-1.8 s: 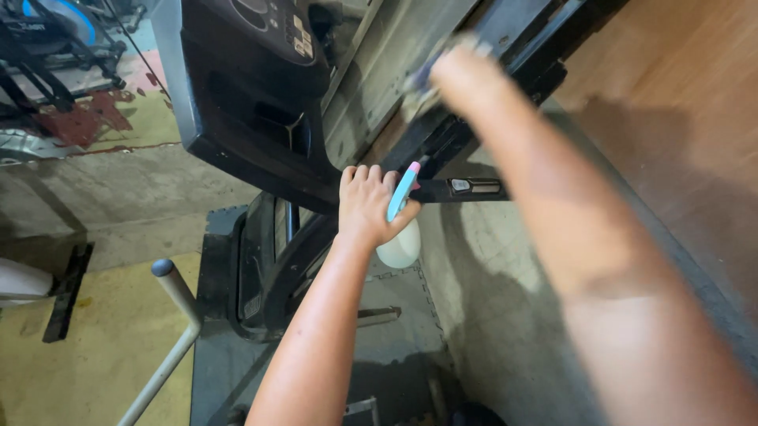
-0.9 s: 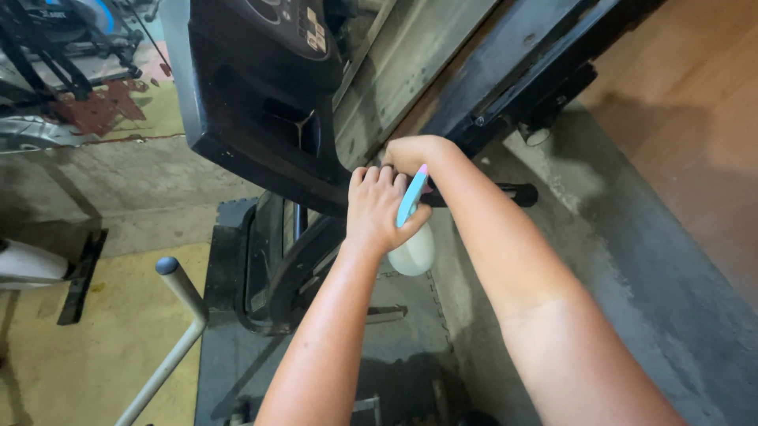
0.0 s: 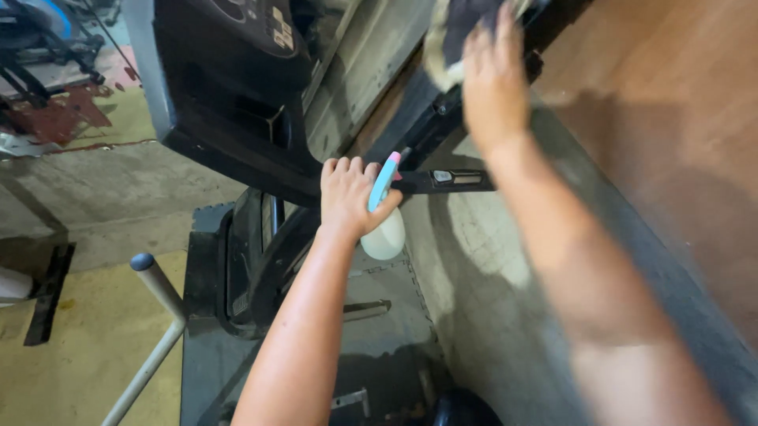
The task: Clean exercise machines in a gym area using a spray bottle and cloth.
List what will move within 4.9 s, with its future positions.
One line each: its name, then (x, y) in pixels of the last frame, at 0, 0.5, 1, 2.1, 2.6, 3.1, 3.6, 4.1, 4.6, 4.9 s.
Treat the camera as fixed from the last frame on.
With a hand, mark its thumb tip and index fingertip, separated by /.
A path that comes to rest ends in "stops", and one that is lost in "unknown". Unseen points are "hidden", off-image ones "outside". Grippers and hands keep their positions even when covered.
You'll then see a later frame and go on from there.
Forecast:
white spray bottle with blue and pink nozzle: (381, 209) (381, 212) (380, 210) (380, 209) (382, 210) (380, 209) (381, 208) (379, 208) (379, 212) (365, 233)
beige and dark blue cleaning cloth: (462, 33) (440, 160) (432, 163) (429, 164) (495, 162) (474, 197) (420, 194) (488, 198) (429, 174) (429, 170)
left hand: (398, 193)/(376, 179) (398, 199)/(376, 179) (396, 194)/(375, 177) (398, 192)/(371, 177) (396, 194)/(372, 175) (397, 191)/(372, 178) (396, 190)/(375, 176) (394, 191)/(371, 179) (393, 193)/(374, 179) (385, 221)/(382, 190)
right hand: (478, 65)/(479, 34) (445, 178)/(437, 167) (439, 181)/(428, 165) (425, 194)/(413, 176) (499, 180)/(491, 168) (469, 204)/(479, 193) (419, 218)/(417, 204) (486, 209)/(494, 194) (424, 207)/(419, 187) (417, 190)/(418, 176)

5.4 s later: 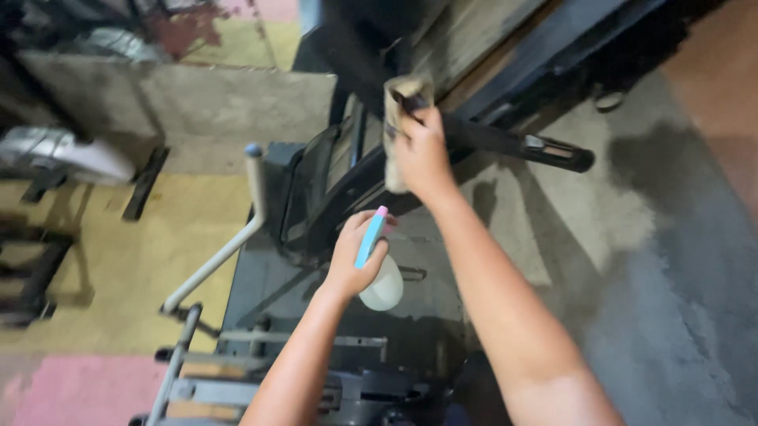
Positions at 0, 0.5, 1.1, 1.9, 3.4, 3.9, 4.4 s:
white spray bottle with blue and pink nozzle: (373, 260) (336, 357) outside outside outside outside outside
beige and dark blue cleaning cloth: (406, 118) (362, 303) (296, 401) (237, 388) (166, 385) outside outside
left hand: (383, 244)/(390, 224) (355, 346)/(343, 324) outside outside/(239, 417) outside outside outside
right hand: (404, 136)/(400, 115) (381, 296)/(359, 290) (297, 401)/(285, 394) (235, 390)/(234, 385) (176, 405)/(160, 386) outside/(127, 424) outside

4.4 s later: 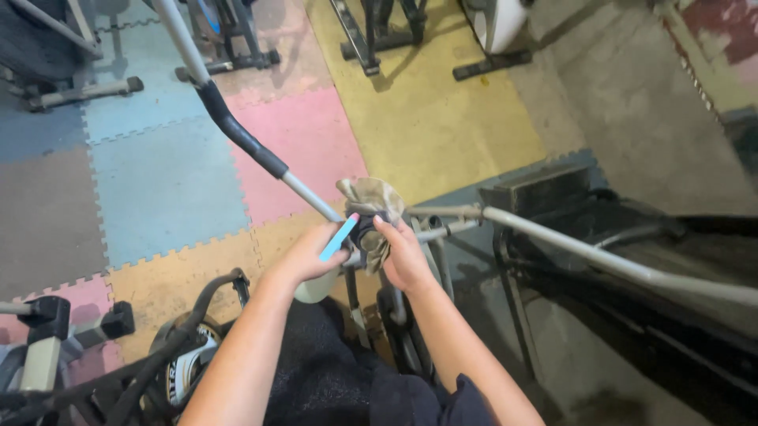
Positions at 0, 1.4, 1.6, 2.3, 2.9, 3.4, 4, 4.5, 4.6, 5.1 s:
white spray bottle with blue and pink nozzle: (328, 256) (239, 98) (208, 99) (44, 51) outside outside outside outside outside outside
beige and dark blue cleaning cloth: (371, 217) (270, 43) (244, 42) outside outside outside outside outside outside outside
left hand: (346, 254)/(353, 231) (261, 93)/(260, 80) (230, 88)/(232, 75) (69, 50)/(89, 36) outside outside outside outside outside outside
right hand: (379, 220)/(369, 208) (272, 56)/(268, 44) (254, 61)/(244, 41) outside outside outside outside outside outside outside

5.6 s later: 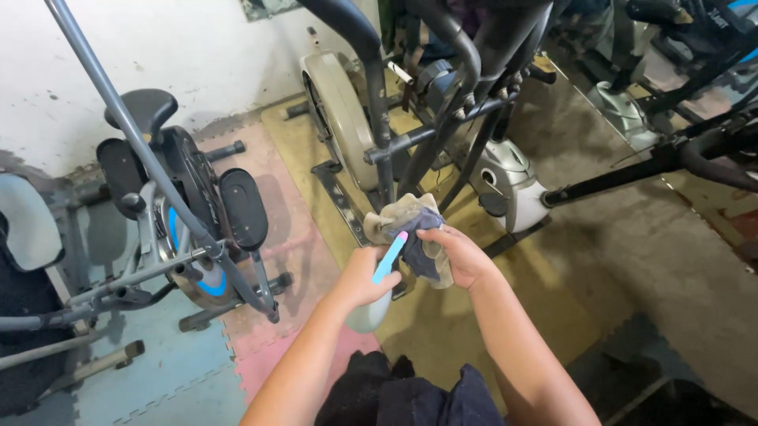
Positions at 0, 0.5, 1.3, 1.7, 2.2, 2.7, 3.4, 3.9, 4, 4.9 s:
white spray bottle with blue and pink nozzle: (380, 278) (395, 273) (529, 250) (547, 220) (540, 173) (523, 156) (506, 141) (496, 140) (496, 138) (499, 102)
beige and dark blue cleaning cloth: (413, 233) (431, 233) (549, 208) (572, 179) (550, 147) (540, 141) (492, 137) (519, 167) (520, 164) (498, 129)
left hand: (398, 276)/(396, 261) (413, 268)/(404, 265) (546, 247)/(530, 237) (561, 218)/(548, 206) (555, 175)/(538, 163) (532, 155)/(521, 143) (512, 139)/(501, 130) (502, 139)/(493, 131) (502, 137)/(494, 131) (502, 95)/(493, 92)
right hand: (423, 232)/(413, 226) (440, 240)/(428, 229) (559, 207)/(544, 207) (582, 181)/(565, 182) (558, 147)/(547, 148) (548, 138)/(538, 139) (492, 147)/(482, 142) (519, 183)/(520, 164) (512, 175)/(518, 159) (508, 130)/(499, 133)

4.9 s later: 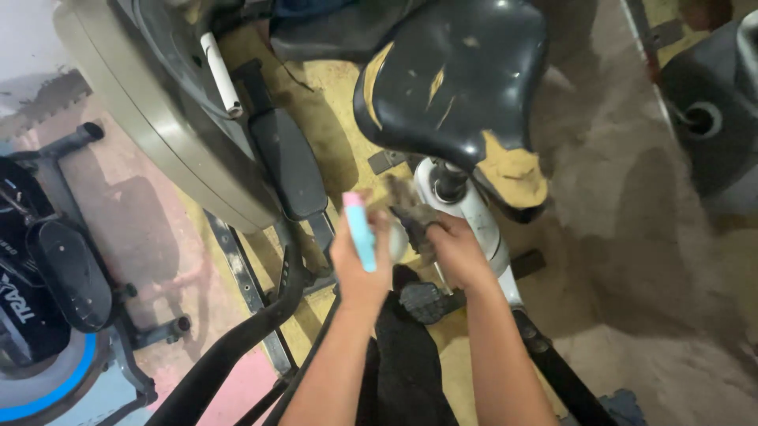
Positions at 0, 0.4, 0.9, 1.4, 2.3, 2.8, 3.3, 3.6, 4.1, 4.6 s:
white spray bottle with blue and pink nozzle: (371, 235) (356, 183) (362, 142) (362, 151) (369, 137) (370, 141) (371, 144) (373, 148) (380, 166) (383, 166)
beige and dark blue cleaning cloth: (415, 220) (456, 116) (430, 6) (458, 124) (456, 86) (450, 37) (453, 32) (455, 33) (481, 101) (551, 130)
left hand: (383, 216)/(368, 194) (371, 151)/(342, 126) (380, 117)/(349, 73) (387, 144)/(349, 90) (399, 139)/(363, 85) (400, 143)/(364, 91) (404, 146)/(363, 92) (406, 150)/(365, 99) (414, 155)/(366, 114) (416, 150)/(365, 118)
right hand: (431, 232)/(417, 226) (436, 194)/(433, 132) (408, 39)/outside (441, 188)/(434, 137) (436, 157)/(444, 91) (426, 75)/(437, 25) (429, 77)/(438, 25) (434, 82)/(436, 31) (468, 180)/(464, 120) (523, 156)/(538, 174)

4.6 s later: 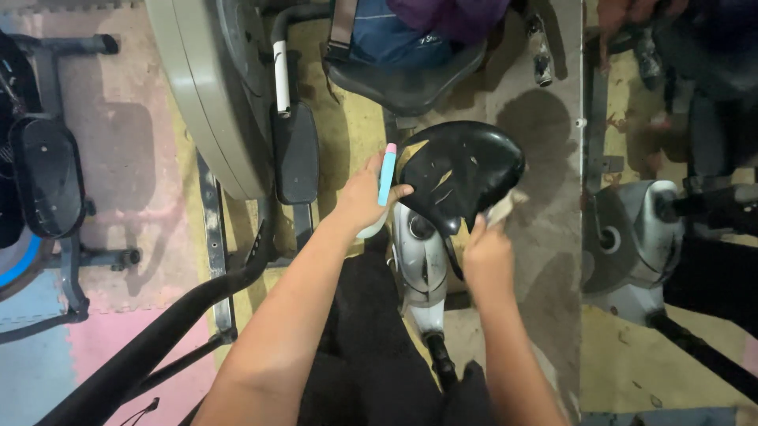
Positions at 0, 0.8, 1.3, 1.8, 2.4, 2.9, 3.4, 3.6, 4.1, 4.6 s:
white spray bottle with blue and pink nozzle: (383, 192) (338, 204) (307, 227) (313, 237) (314, 218) (300, 229) (287, 227) stops
beige and dark blue cleaning cloth: (502, 209) (374, 138) (350, 159) (340, 166) (325, 175) (294, 117) (301, 189) (305, 120) (305, 188) (306, 157)
left hand: (411, 191)/(382, 152) (354, 208)/(356, 170) (320, 224)/(305, 206) (319, 231)/(307, 228) (319, 214)/(309, 211) (308, 220)/(304, 215) (294, 222)/(285, 215) (293, 218)/(283, 213) (292, 216)/(283, 207) (299, 221)/(286, 209)
right hand: (479, 220)/(485, 235) (379, 177)/(358, 148) (365, 143)/(345, 142) (354, 153)/(345, 152) (332, 163)/(328, 165) (296, 123)/(298, 117) (310, 190)/(305, 194) (316, 131)/(306, 124) (321, 190)/(309, 191) (307, 175)/(298, 168)

